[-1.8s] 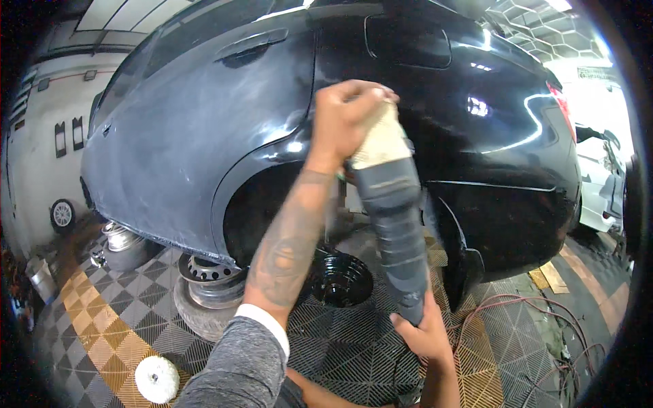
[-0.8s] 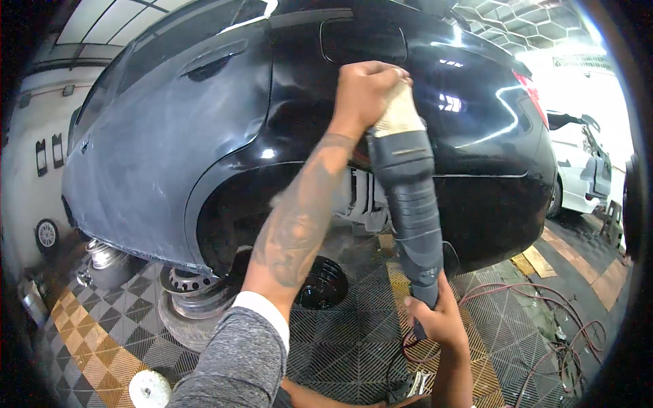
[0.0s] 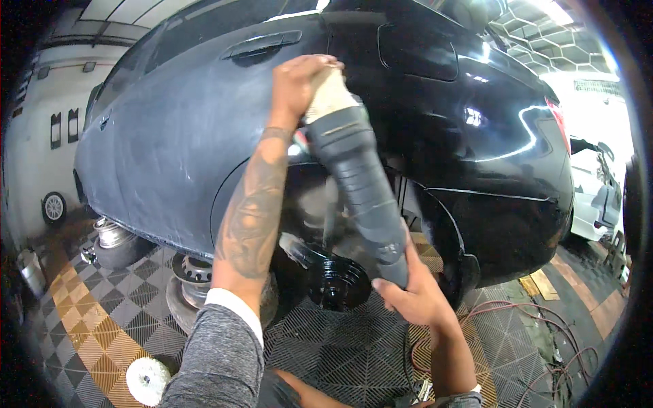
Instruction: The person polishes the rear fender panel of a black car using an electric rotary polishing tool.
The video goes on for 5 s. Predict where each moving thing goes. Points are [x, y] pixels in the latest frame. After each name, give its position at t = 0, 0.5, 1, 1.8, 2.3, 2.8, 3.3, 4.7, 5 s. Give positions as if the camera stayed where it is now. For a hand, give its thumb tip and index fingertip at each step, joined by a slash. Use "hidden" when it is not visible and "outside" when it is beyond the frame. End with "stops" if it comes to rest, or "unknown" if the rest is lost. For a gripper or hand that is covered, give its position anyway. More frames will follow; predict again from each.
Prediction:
dark grey electric rotary polisher: [356, 171] [351, 168] [385, 149] [405, 178] [368, 169] [344, 173] [433, 188] [420, 193] [444, 205]
left hand: [327, 69]/[330, 62] [311, 58]/[320, 54] [332, 44]/[339, 43] [384, 54]/[394, 55] [352, 48]/[363, 50] [322, 51]/[335, 53] [432, 69]/[438, 73] [412, 68]/[418, 72] [453, 89]/[458, 95]
right hand: [379, 285]/[405, 225] [379, 275]/[404, 210] [422, 255]/[435, 192] [407, 291]/[438, 232] [369, 286]/[407, 227] [353, 284]/[394, 224] [416, 299]/[448, 249] [405, 304]/[440, 249] [418, 311]/[447, 264]

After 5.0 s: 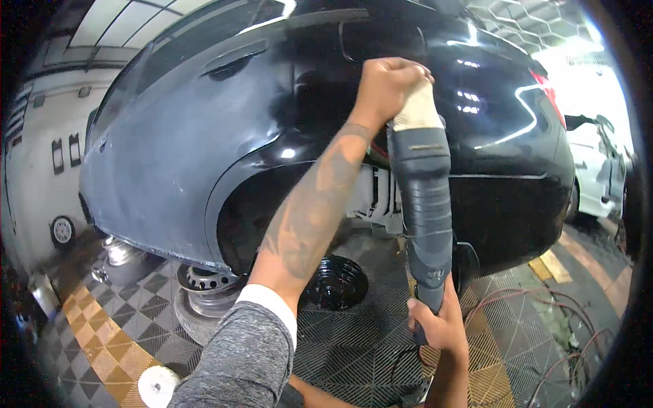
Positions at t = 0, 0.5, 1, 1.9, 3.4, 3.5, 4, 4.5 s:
dark grey electric rotary polisher: [423, 192] [342, 183] [330, 183] [359, 182] [313, 180] [311, 181] [405, 190] [406, 189]
left hand: [419, 70]/[426, 75] [318, 68]/[330, 68] [299, 72]/[313, 70] [334, 66]/[344, 66] [280, 72]/[296, 70] [275, 74]/[290, 72] [392, 67]/[398, 70] [392, 68]/[400, 63]
right hand: [408, 305]/[438, 254] [353, 295]/[391, 239] [351, 298]/[388, 233] [372, 294]/[405, 239] [338, 291]/[372, 229] [334, 291]/[369, 227] [400, 306]/[431, 251] [400, 303]/[423, 254]

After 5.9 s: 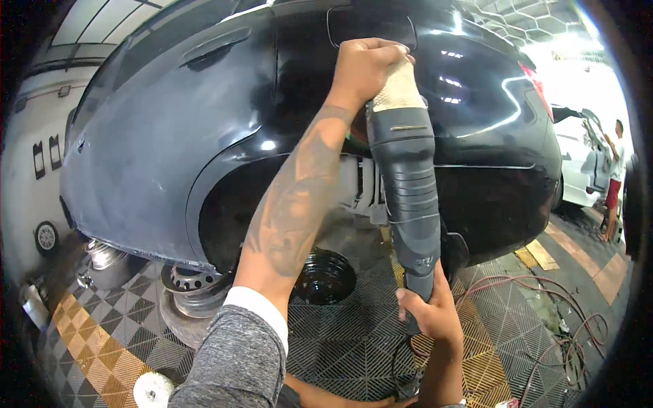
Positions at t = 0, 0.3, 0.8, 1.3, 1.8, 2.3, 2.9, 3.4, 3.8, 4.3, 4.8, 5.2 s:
dark grey electric rotary polisher: [409, 175] [339, 161] [360, 161] [434, 177] [334, 164] [313, 178] [386, 190] [264, 197] [307, 198] [392, 199] [269, 200] [320, 201]
left hand: [404, 59]/[409, 51] [315, 49]/[325, 41] [336, 39]/[349, 39] [432, 54]/[434, 58] [313, 47]/[325, 44] [282, 59]/[296, 55] [381, 65]/[385, 68] [224, 91]/[241, 83] [277, 80]/[290, 74] [390, 72]/[394, 74] [230, 90]/[247, 83] [301, 73]/[312, 73]
right hand: [398, 293]/[423, 242] [353, 285]/[388, 221] [370, 289]/[402, 226] [419, 292]/[438, 243] [350, 288]/[386, 226] [337, 300]/[370, 231] [382, 308]/[397, 268] [305, 302]/[333, 237] [334, 310]/[367, 246] [382, 311]/[398, 271] [304, 305]/[332, 241] [337, 328]/[369, 281]

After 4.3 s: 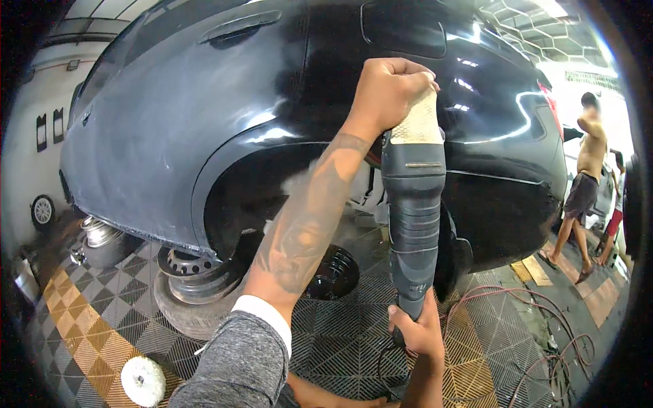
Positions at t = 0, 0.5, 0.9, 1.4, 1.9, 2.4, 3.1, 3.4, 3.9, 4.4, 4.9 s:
dark grey electric rotary polisher: [414, 201] [291, 189] [345, 195] [459, 199] [378, 159] [397, 157] [437, 172] [353, 146] [376, 155] [457, 176] [441, 171]
left hand: [427, 76]/[429, 78] [261, 70]/[277, 66] [339, 63]/[348, 65] [485, 94]/[473, 79] [385, 50]/[360, 47] [405, 48]/[384, 44] [447, 68]/[420, 53] [355, 47]/[336, 41] [374, 54]/[359, 48] [480, 81]/[453, 70] [461, 72]/[436, 64]
right hand: [390, 311]/[408, 273] [314, 300]/[348, 237] [346, 325]/[380, 280] [436, 315]/[453, 286] [384, 289]/[409, 248] [397, 305]/[423, 261] [426, 303]/[449, 267] [370, 289]/[399, 244] [386, 301]/[415, 257] [435, 307]/[457, 272] [422, 307]/[445, 270]

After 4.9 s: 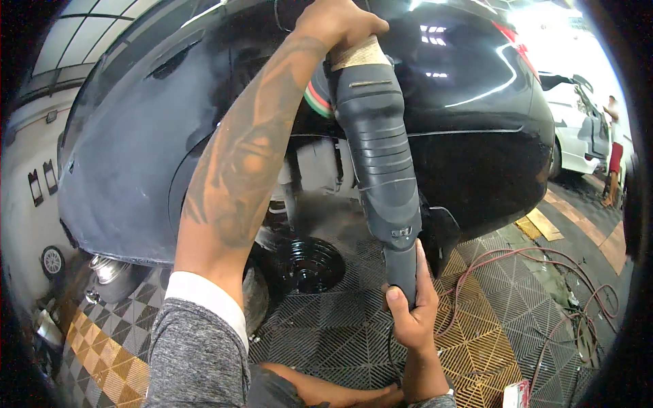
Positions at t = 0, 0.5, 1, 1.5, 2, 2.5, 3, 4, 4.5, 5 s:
dark grey electric rotary polisher: [377, 138] [292, 140] [265, 146] [327, 141] [389, 141] [334, 139] [258, 150] [404, 139] [310, 136] [252, 151]
left hand: [381, 27]/[356, 29] [274, 42]/[273, 38] [241, 50]/[245, 44] [321, 27]/[300, 36] [395, 30]/[370, 32] [335, 31]/[314, 32] [241, 54]/[248, 50] [415, 31]/[387, 30] [308, 27]/[288, 36] [236, 53]/[238, 53]
right hand: [390, 289]/[415, 245] [326, 289]/[352, 238] [308, 287]/[330, 235] [358, 296]/[384, 246] [396, 291]/[423, 245] [362, 292]/[387, 242] [305, 284]/[325, 229] [405, 289]/[429, 245] [340, 289]/[367, 237] [300, 286]/[319, 231]

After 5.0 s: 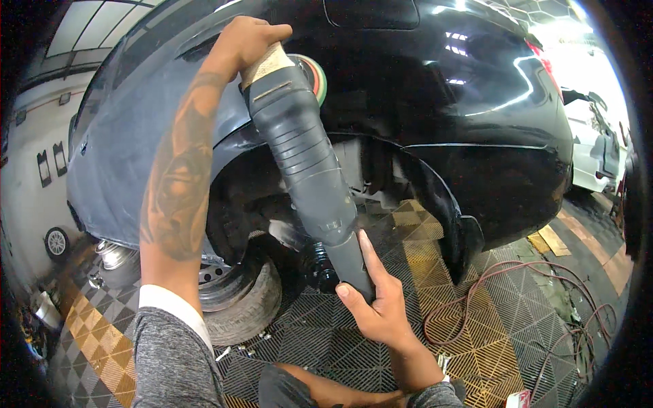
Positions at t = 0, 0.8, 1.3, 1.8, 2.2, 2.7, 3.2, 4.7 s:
dark grey electric rotary polisher: [298, 146] [448, 147] [354, 131] [331, 130] [441, 147] [376, 140] [292, 149] [297, 143]
left hand: [281, 42]/[282, 42] [456, 40]/[428, 37] [341, 28]/[344, 21] [307, 33]/[315, 28] [436, 45]/[409, 29] [373, 36]/[348, 31] [282, 40]/[273, 45] [282, 41]/[287, 40]
right hand: [340, 289]/[363, 233] [439, 293]/[459, 251] [382, 284]/[407, 234] [365, 281]/[389, 226] [443, 294]/[463, 244] [389, 296]/[413, 238] [332, 291]/[353, 228] [332, 293]/[357, 227]

